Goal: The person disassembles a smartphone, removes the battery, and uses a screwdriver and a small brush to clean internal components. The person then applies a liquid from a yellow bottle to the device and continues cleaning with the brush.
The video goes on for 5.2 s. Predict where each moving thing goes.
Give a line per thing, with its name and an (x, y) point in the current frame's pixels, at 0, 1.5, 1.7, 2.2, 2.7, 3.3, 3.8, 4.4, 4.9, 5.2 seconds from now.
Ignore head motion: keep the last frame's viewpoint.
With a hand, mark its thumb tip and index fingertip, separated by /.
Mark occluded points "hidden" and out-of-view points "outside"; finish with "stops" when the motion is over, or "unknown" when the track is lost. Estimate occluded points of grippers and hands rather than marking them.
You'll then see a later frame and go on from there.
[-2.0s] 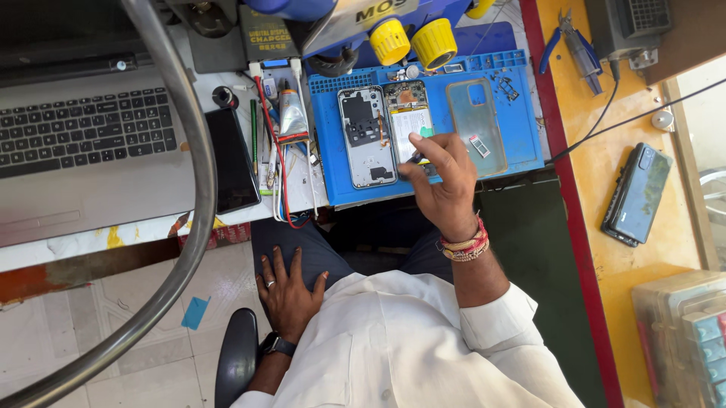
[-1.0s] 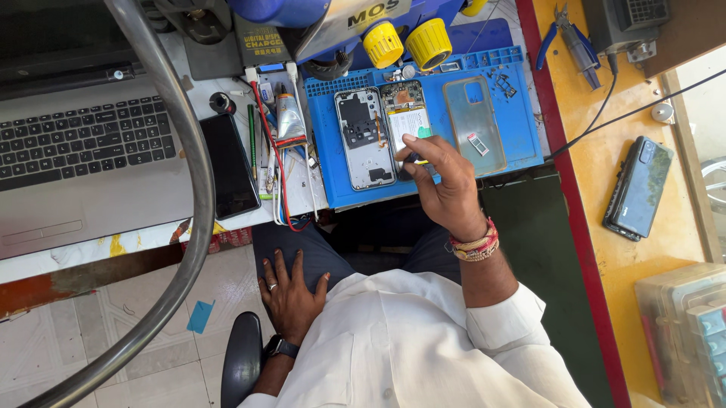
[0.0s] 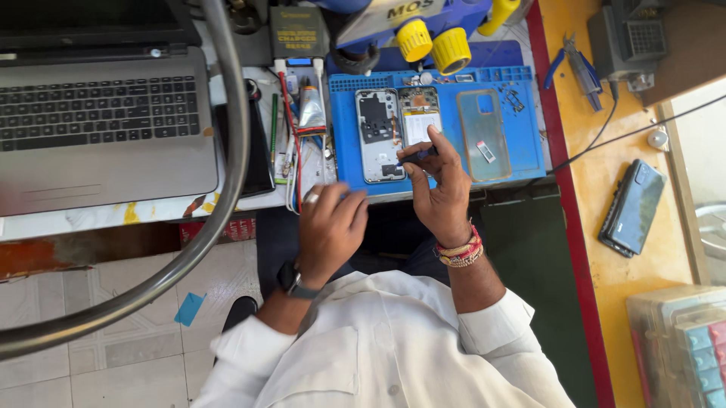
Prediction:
blue and black precision screwdriver: (417, 154) (438, 241) (430, 244) (418, 247) (414, 246) (426, 240) (418, 244) (529, 170) (530, 156) (532, 167)
small black phone speaker module: hidden (444, 165) (444, 163) (443, 165) (442, 164) (392, 216) (408, 213) (518, 149) (511, 138) (520, 143)
left hand: (363, 203)/(362, 194) (428, 174)/(430, 166) (429, 175)/(431, 165) (428, 174)/(431, 165) (426, 167)/(423, 167) (384, 212)/(387, 212) (397, 219)/(400, 219) (357, 226)/(357, 223) (311, 257)/(308, 252) (307, 253)/(308, 247)
right hand: (408, 164)/(430, 127) (438, 240)/(434, 227) (430, 244)/(427, 233) (415, 250)/(414, 238) (413, 252)/(412, 239) (410, 239)/(414, 228) (398, 234)/(417, 208) (519, 166)/(528, 149) (511, 150)/(531, 135) (510, 150)/(536, 138)

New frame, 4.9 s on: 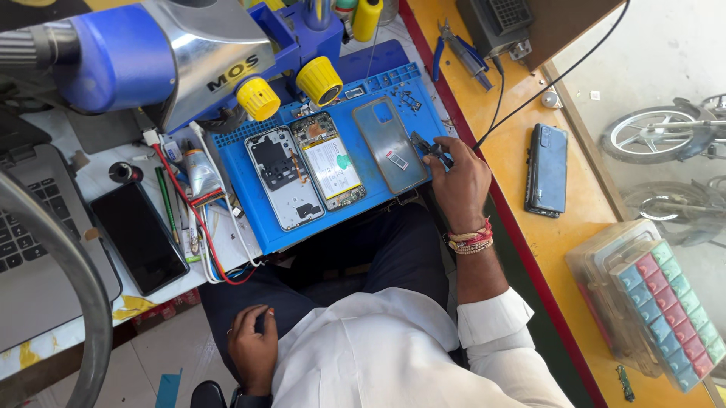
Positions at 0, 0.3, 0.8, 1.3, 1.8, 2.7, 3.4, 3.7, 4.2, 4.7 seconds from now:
opened smartphone body with white battery: (328, 161) (328, 161) (328, 161) (328, 161) (339, 162) (325, 198) (300, 216) (302, 218) stops
blue and black precision screwdriver: (444, 158) (447, 170) (412, 197) (351, 225) (354, 215) (362, 262) (358, 296) (349, 295) stops
left hand: (270, 311)/(265, 308) (266, 307)/(266, 301) (266, 309)/(266, 308) (276, 306)/(273, 314) (280, 306)/(273, 311) (294, 233)/(336, 188) (237, 257)/(312, 204) (243, 257)/(315, 204) (250, 257)/(316, 201) (248, 246)/(319, 202)
right hand: (425, 156)/(438, 138) (421, 159)/(441, 142) (397, 185)/(427, 152) (336, 222)/(362, 174) (342, 212)/(369, 161) (331, 257)/(367, 199) (345, 265)/(334, 263) stops

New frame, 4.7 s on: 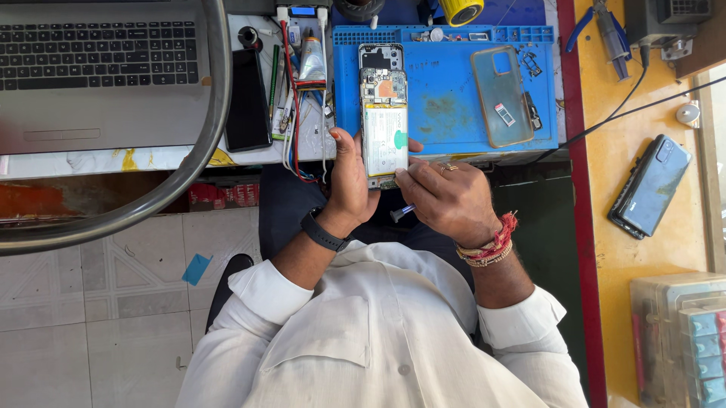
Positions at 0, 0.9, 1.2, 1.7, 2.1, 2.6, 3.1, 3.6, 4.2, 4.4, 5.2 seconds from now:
opened smartphone body with white battery: (385, 129) (381, 138) (384, 140) (385, 143) (385, 144) (385, 147) (368, 138) (371, 160) (381, 169) (383, 169) (385, 176)
blue and black precision screwdriver: (402, 212) (435, 201) (436, 200) (436, 185) (442, 168) (444, 169) (454, 150) (453, 165) (414, 173) (412, 175) (429, 182)
left hand: (327, 131)/(399, 121) (318, 134)/(394, 124) (326, 137)/(398, 128) (334, 136)/(396, 127) (388, 178)/(400, 141) (393, 181)/(400, 142) (381, 171)/(389, 131) (379, 199)/(389, 163) (384, 208)/(393, 180) (384, 209)/(392, 181) (385, 213)/(399, 179)
right hand: (407, 186)/(400, 172) (412, 182)/(417, 170) (409, 187)/(416, 176) (405, 183)/(413, 176) (405, 180)/(412, 178) (409, 179)/(414, 175) (446, 160)/(439, 146) (420, 170)/(429, 167) (395, 166)/(395, 150) (393, 165)/(396, 151) (411, 167)/(415, 159)

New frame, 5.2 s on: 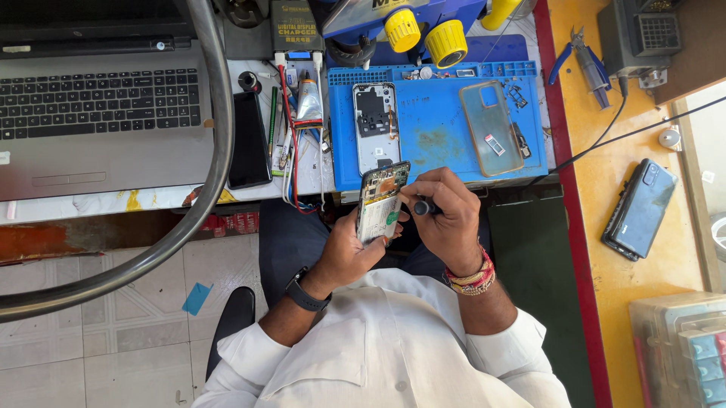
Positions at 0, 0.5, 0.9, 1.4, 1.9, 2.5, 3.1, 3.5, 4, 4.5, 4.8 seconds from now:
opened smartphone body with white battery: (381, 203) (388, 204) (388, 207) (390, 210) (393, 214) stops
blue and black precision screwdriver: (423, 209) (422, 212) (425, 231) (425, 233) (427, 225) (430, 238) (435, 255) (433, 256) (435, 253) (428, 247) (429, 247)
left hand: (382, 237)/(395, 205) (385, 237)/(398, 206) (385, 238)/(399, 200) (385, 240)/(402, 211) (383, 243)/(400, 212) (389, 245)/(405, 215) (389, 242)/(405, 208) (385, 242)/(405, 204) (388, 248)/(407, 217) (388, 254)/(404, 221) (391, 255)/(407, 222)
right hand: (406, 194)/(409, 187) (423, 202)/(413, 192) (420, 204)/(412, 194) (417, 205)/(412, 196) (431, 210)/(422, 199) (417, 205)/(424, 203) (419, 212)/(427, 217) (411, 208)/(434, 228) (412, 208)/(435, 224) (403, 216)/(431, 223) (406, 213)/(431, 222)

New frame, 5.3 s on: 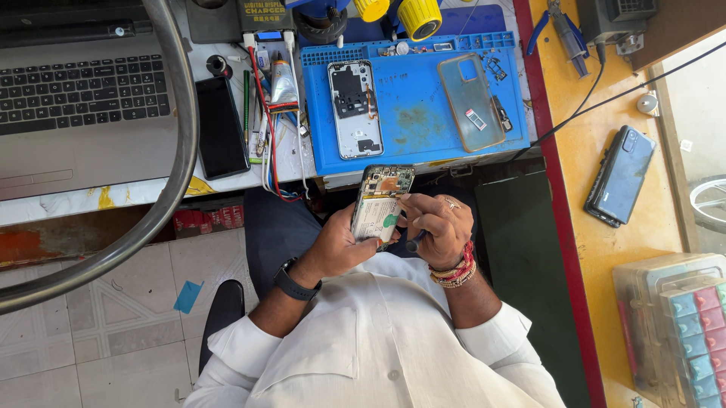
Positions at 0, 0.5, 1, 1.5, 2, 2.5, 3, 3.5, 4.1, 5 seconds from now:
opened smartphone body with white battery: (380, 205) (360, 183) (387, 150) (403, 132) (394, 124) stops
blue and black precision screwdriver: (416, 240) (422, 218) (420, 199) (417, 183) (460, 174) (582, 145) (581, 128) (572, 131) (579, 146) (579, 146)
left hand: (376, 241)/(389, 210) (372, 212)/(382, 177) (372, 149)/(406, 134) (372, 180)/(399, 158) (314, 216)/(327, 204) (325, 228)/(326, 214) (338, 236)/(333, 222) (260, 189)/(254, 184) (260, 133)/(263, 132) (264, 137)/(266, 141)
right hand: (397, 201)/(419, 215) (392, 193)/(417, 182) (388, 210)/(435, 165) (404, 181)/(446, 151) (447, 160)/(475, 143) (579, 158)/(585, 156) (576, 153)/(578, 144) (570, 157)/(580, 150) (467, 202)/(472, 200) (413, 194)/(415, 175)

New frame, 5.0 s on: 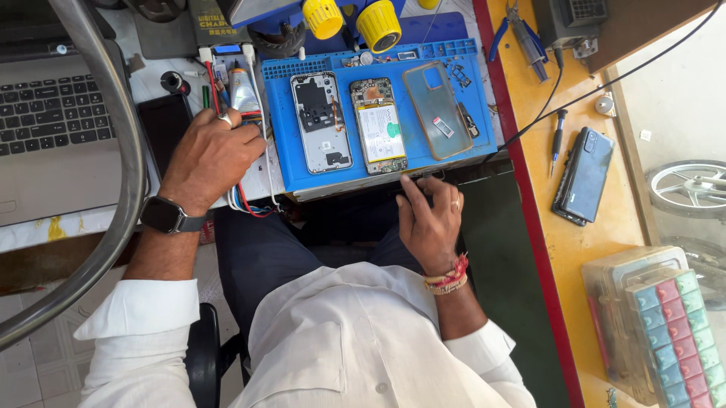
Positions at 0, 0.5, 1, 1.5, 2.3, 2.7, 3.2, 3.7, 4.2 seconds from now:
small blue-handled brush: hidden (229, 104) (373, 217) (425, 219) (408, 238) (404, 205) (400, 205) (401, 208) (423, 256)
left hand: (248, 146)/(250, 150) (251, 139)/(252, 134) (378, 266)/(373, 261) (394, 210)/(396, 157) (397, 211)/(393, 158) (392, 212)/(393, 157) (387, 205)/(393, 157) stops
right hand: (401, 196)/(403, 177) (419, 179)/(399, 153) (376, 221)/(385, 202) (420, 210)/(421, 200) (405, 219)/(407, 212) (396, 190)/(419, 197) (398, 186)/(425, 200) (399, 190)/(425, 201) (408, 229)/(405, 236)

